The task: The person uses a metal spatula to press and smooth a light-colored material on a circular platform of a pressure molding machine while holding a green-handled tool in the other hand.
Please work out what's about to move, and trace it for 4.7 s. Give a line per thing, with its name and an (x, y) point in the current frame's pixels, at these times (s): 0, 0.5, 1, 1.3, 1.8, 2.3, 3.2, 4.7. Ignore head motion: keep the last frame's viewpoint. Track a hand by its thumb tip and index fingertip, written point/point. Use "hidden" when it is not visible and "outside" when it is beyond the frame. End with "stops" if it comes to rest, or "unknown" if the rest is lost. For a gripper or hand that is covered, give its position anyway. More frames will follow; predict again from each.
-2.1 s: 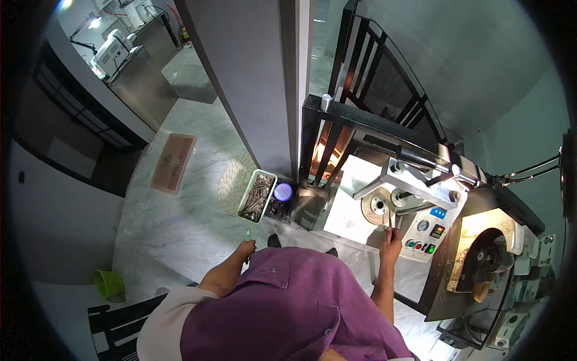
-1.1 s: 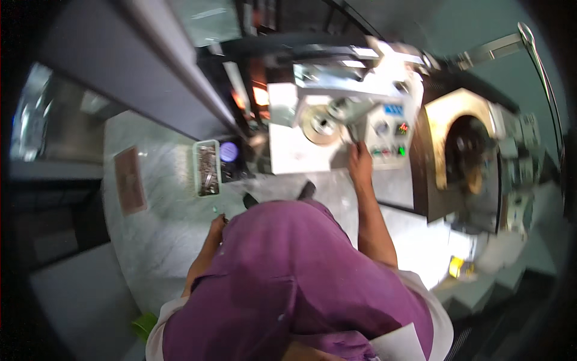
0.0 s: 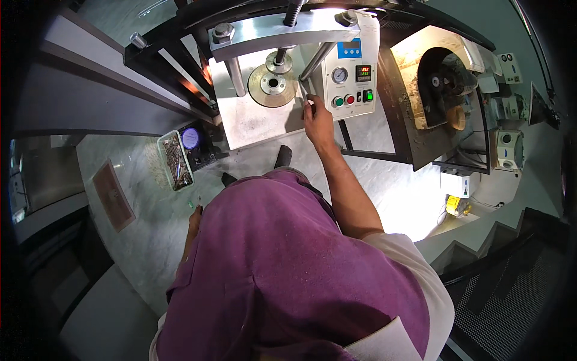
pointed metal spatula: (305, 94) (300, 93) (284, 105) (275, 112) (260, 143) (263, 153) (260, 136) (259, 137)
right hand: (307, 101)/(308, 98) (304, 97)/(306, 97) (292, 107)/(295, 103) (287, 117)/(289, 111) (272, 141)/(276, 141) (271, 150)/(275, 153) (267, 140)/(271, 138) (266, 140)/(271, 139)

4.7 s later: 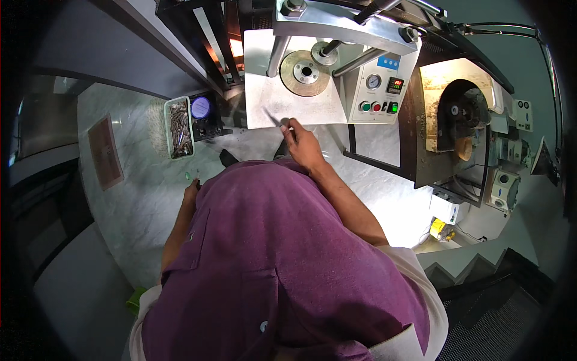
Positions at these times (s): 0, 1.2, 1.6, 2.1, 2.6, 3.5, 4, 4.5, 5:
pointed metal spatula: (278, 122) (281, 128) (281, 131) (285, 129) (285, 129) (280, 121) (270, 132) (262, 135) (261, 136)
right hand: (285, 127)/(289, 126) (290, 131)/(293, 132) (289, 134)/(293, 135) (292, 134)/(296, 135) (293, 134)/(297, 134) (285, 128)/(286, 129) (279, 136)/(280, 136) (272, 137)/(274, 137) (271, 138)/(273, 138)

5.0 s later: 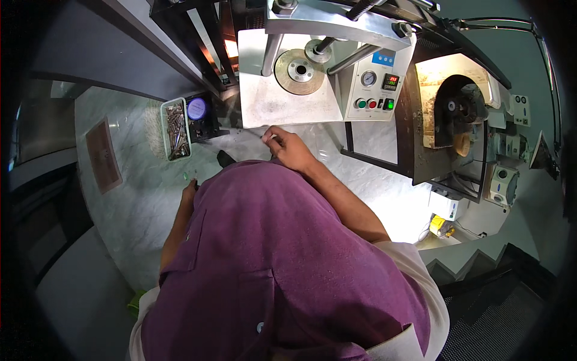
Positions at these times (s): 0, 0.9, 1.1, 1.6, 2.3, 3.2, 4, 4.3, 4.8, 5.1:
pointed metal spatula: (256, 135) (294, 118) (297, 122) (296, 121) (299, 119) (298, 120) (299, 121) (295, 122) (297, 118) (268, 134)
right hand: (266, 138)/(268, 137) (296, 127)/(296, 127) (303, 128)/(303, 129) (304, 125)/(306, 126) (305, 125)/(305, 125) (305, 125)/(306, 125) (305, 125)/(307, 128) (301, 127)/(303, 129) (298, 127)/(298, 127) (275, 141)/(277, 142)

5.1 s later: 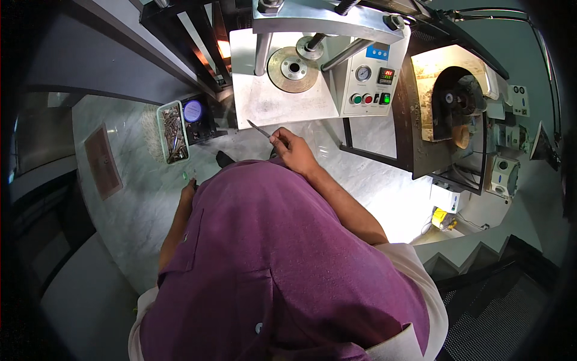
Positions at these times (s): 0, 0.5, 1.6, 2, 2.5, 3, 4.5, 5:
pointed metal spatula: (264, 133) (259, 134) (272, 125) (324, 122) (321, 128) (326, 127) (330, 122) (327, 115)
left hand: (192, 177)/(196, 185) (193, 174)/(198, 184) (192, 176)/(199, 184) (194, 177)/(193, 177) (194, 179)/(191, 172) stops
right hand: (271, 140)/(273, 141) (267, 139)/(268, 139) (284, 131)/(281, 134) (326, 129)/(323, 134) (330, 133)/(327, 139) (332, 133)/(329, 139) (333, 128)/(329, 134) (332, 121)/(327, 128)

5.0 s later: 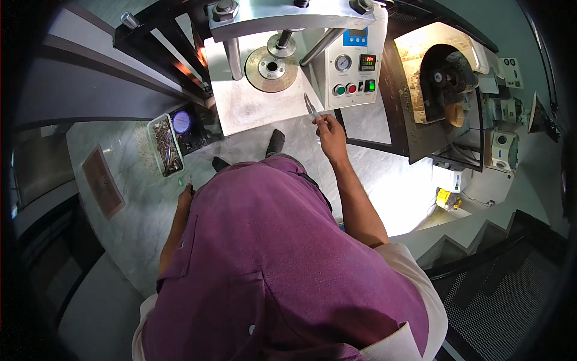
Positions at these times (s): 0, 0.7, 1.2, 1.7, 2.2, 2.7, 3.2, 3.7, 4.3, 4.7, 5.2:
pointed metal spatula: (313, 110) (311, 104) (306, 103) (309, 102) (312, 100) (310, 97) (309, 97) (314, 106) (306, 114) (294, 113) (293, 104)
left hand: (192, 186)/(190, 182) (194, 186)/(193, 185) (188, 185)/(193, 189) (190, 180)/(197, 189) (194, 184)/(191, 179) (192, 187)/(189, 181) (194, 189)/(190, 182) (193, 186)/(192, 183) (192, 185)/(190, 183) (194, 180)/(201, 186) (193, 179)/(200, 186)
right hand: (318, 116)/(315, 122) (315, 108)/(313, 114) (314, 107)/(312, 112) (315, 107)/(314, 113) (315, 106)/(313, 111) (314, 103)/(314, 108) (313, 101)/(313, 105) (322, 110)/(322, 114) (311, 121)/(311, 126) (302, 118)/(301, 122) (301, 108)/(300, 113)

